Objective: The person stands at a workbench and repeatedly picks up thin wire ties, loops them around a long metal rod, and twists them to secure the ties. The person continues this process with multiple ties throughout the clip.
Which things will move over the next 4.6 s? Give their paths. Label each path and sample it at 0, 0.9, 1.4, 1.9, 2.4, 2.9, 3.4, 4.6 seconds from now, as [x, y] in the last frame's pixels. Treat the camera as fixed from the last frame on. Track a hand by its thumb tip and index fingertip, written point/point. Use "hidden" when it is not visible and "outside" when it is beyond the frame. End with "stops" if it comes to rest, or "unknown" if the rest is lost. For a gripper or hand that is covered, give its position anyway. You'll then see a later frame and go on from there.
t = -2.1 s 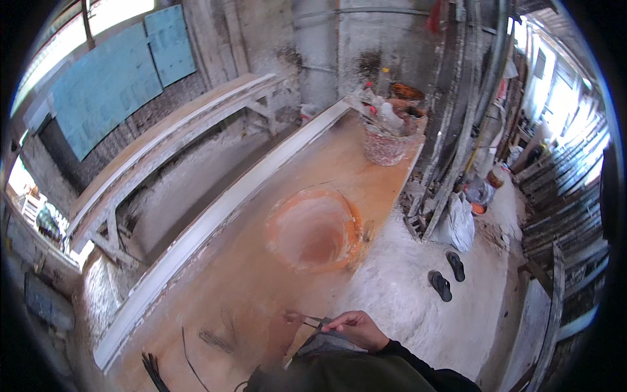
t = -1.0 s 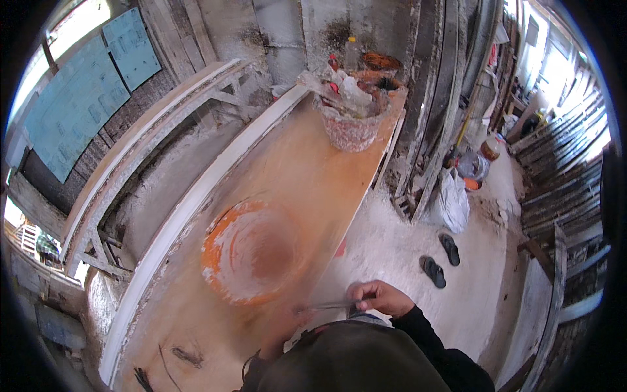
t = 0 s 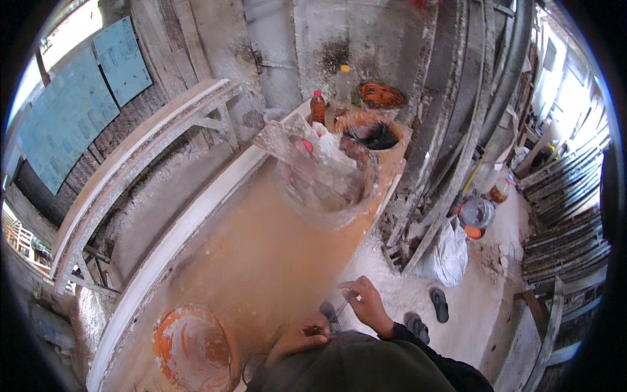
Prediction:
thin black tie string: [340, 310] [332, 284] [363, 251] [394, 229] [371, 277] [348, 367] outside outside
left hand: [328, 335]/[328, 332] [329, 296]/[326, 299] [337, 270]/[335, 273] [390, 245]/[388, 247] [359, 301]/[360, 304] [341, 367]/[344, 369] outside outside
right hand: [344, 296]/[342, 293] [319, 271]/[318, 268] [384, 244]/[382, 254] [377, 234]/[377, 232] [386, 255]/[384, 264] [354, 360]/[348, 357] outside outside

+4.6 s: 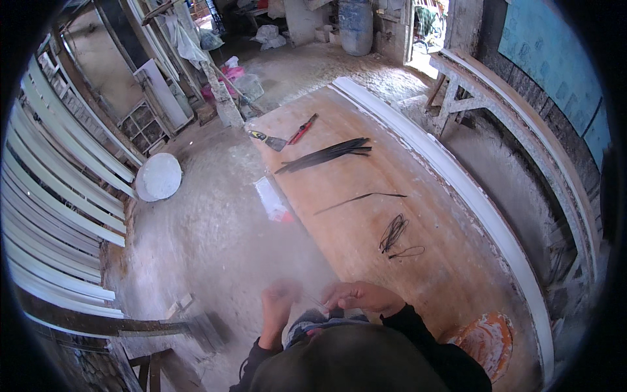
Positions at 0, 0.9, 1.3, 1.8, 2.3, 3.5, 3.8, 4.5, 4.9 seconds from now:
thin black tie string: [312, 299] [362, 232] [335, 194] [345, 216] [344, 212] [412, 226] [409, 218] stops
thin black tie string: [360, 197] [360, 197] [360, 197] [360, 197] [360, 197] [372, 204] [384, 208] [420, 223] [403, 219]
left hand: [297, 288]/[297, 287] [348, 258]/[349, 256] [346, 210]/[346, 208] [331, 243]/[332, 246] [338, 214]/[340, 215] [342, 218]/[341, 214] [339, 207]/[341, 205] [352, 214]/[353, 211] [370, 232]/[372, 234]
right hand: [339, 314]/[333, 311] [376, 240]/[379, 238] [336, 236]/[336, 232] [371, 228]/[375, 230] [353, 242]/[356, 244] [383, 242]/[401, 230] [363, 236]/[374, 230] [419, 245]/[417, 242] [387, 226]/[387, 226]

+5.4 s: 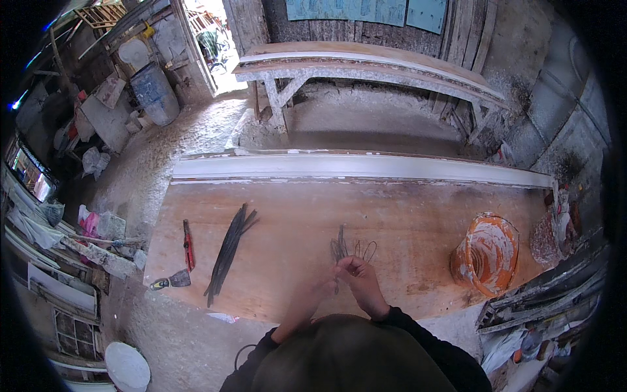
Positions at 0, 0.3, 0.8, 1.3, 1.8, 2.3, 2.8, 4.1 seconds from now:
thin black tie string: [341, 250] [336, 251] [316, 255] [310, 263] [321, 277] [323, 285] [326, 289] [328, 288]
left hand: [333, 284]/[335, 285] [333, 285]/[334, 286] [321, 282]/[323, 285] [318, 283]/[315, 285] [320, 287]/[320, 285] [322, 290]/[310, 278] [323, 295]/[320, 289] [324, 290]/[323, 286]
right hand: [337, 270]/[338, 268] [334, 274]/[333, 269] [332, 293]/[328, 288] [331, 286]/[328, 284] [331, 292]/[329, 291] [330, 293]/[328, 289] [332, 288]/[331, 287] [333, 290]/[331, 292]

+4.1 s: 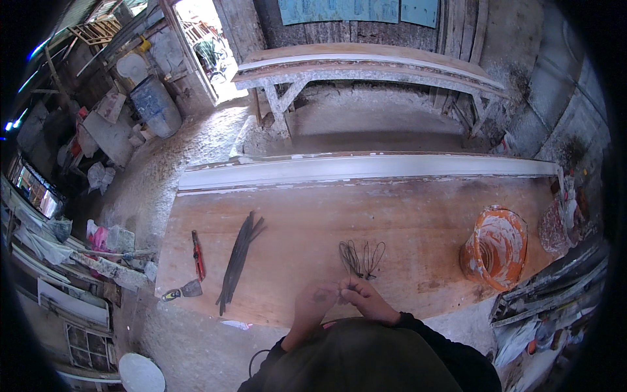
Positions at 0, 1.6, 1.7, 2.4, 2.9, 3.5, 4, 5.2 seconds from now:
thin black tie string: [338, 291] [334, 297] [333, 296] [342, 283] [354, 298] [324, 299] [361, 290] [359, 293]
left hand: [335, 293]/[333, 289] [321, 294]/[318, 286] [327, 298]/[324, 286] [326, 285]/[325, 282] [342, 318]/[342, 316] [315, 280]/[313, 277] [343, 303]/[345, 300] [349, 308]/[348, 308]
right hand: [343, 293]/[341, 295] [337, 302]/[337, 296] [337, 303]/[337, 297] [364, 283]/[359, 276] [360, 282]/[360, 272] [345, 315]/[340, 313] [360, 276]/[358, 273] [362, 277]/[365, 275]

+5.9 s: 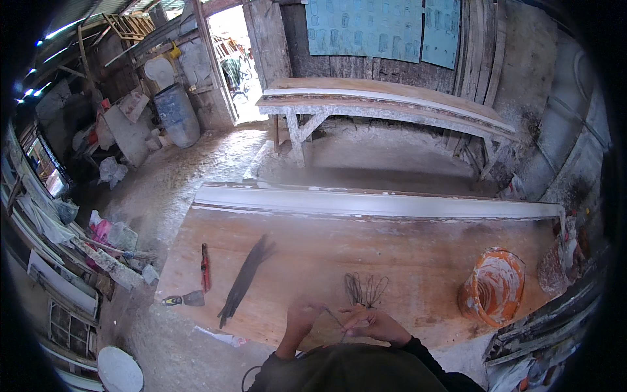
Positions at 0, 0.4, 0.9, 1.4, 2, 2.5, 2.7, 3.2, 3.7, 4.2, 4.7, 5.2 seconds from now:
thin black tie string: [334, 318] [362, 323] [328, 321] [363, 323] [332, 324] [350, 311] [366, 321] [342, 311] [333, 319] [366, 311] [347, 311] [334, 318]
left hand: [322, 307]/[321, 305] [349, 338]/[351, 337] [318, 303]/[316, 302] [350, 340]/[351, 337] [322, 305]/[320, 305] [346, 321]/[347, 320] [358, 340]/[357, 338] [328, 312]/[328, 309] [323, 302]/[323, 300] [358, 333]/[360, 331] [330, 315]/[330, 314] [315, 291]/[315, 293]
right hand: [349, 335]/[343, 329] [363, 304]/[363, 300] [345, 341]/[339, 337] [365, 302]/[366, 298] [343, 344]/[339, 342] [358, 311]/[360, 310] [367, 300]/[368, 298] [358, 317]/[358, 314] [346, 342]/[341, 337] [366, 292]/[371, 293] [362, 305]/[363, 305] [343, 329]/[346, 329]

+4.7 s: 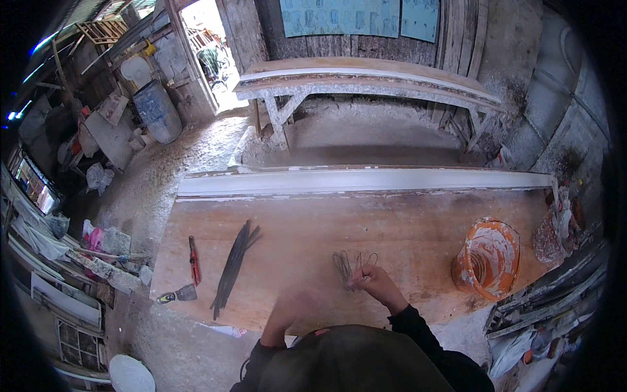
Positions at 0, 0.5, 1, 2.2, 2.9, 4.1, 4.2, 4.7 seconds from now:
thin black tie string: [335, 292] [323, 300] [366, 270] stops
wide flat black strip: hidden hidden hidden [224, 254] [289, 272] [302, 281] [304, 280] [305, 270]
left hand: [318, 297]/[318, 295] [303, 273]/[303, 276] [241, 273]/[233, 264] [225, 269]/[224, 267] [287, 303]/[285, 302] [314, 304]/[311, 298] [313, 302]/[310, 297] [309, 293]/[310, 287]
right hand: [350, 284]/[353, 284] [334, 311]/[337, 310] [363, 278]/[368, 275] [288, 303]/[291, 300] [284, 297]/[287, 297] [316, 306]/[320, 307] [317, 305]/[320, 306] [320, 292]/[323, 291]

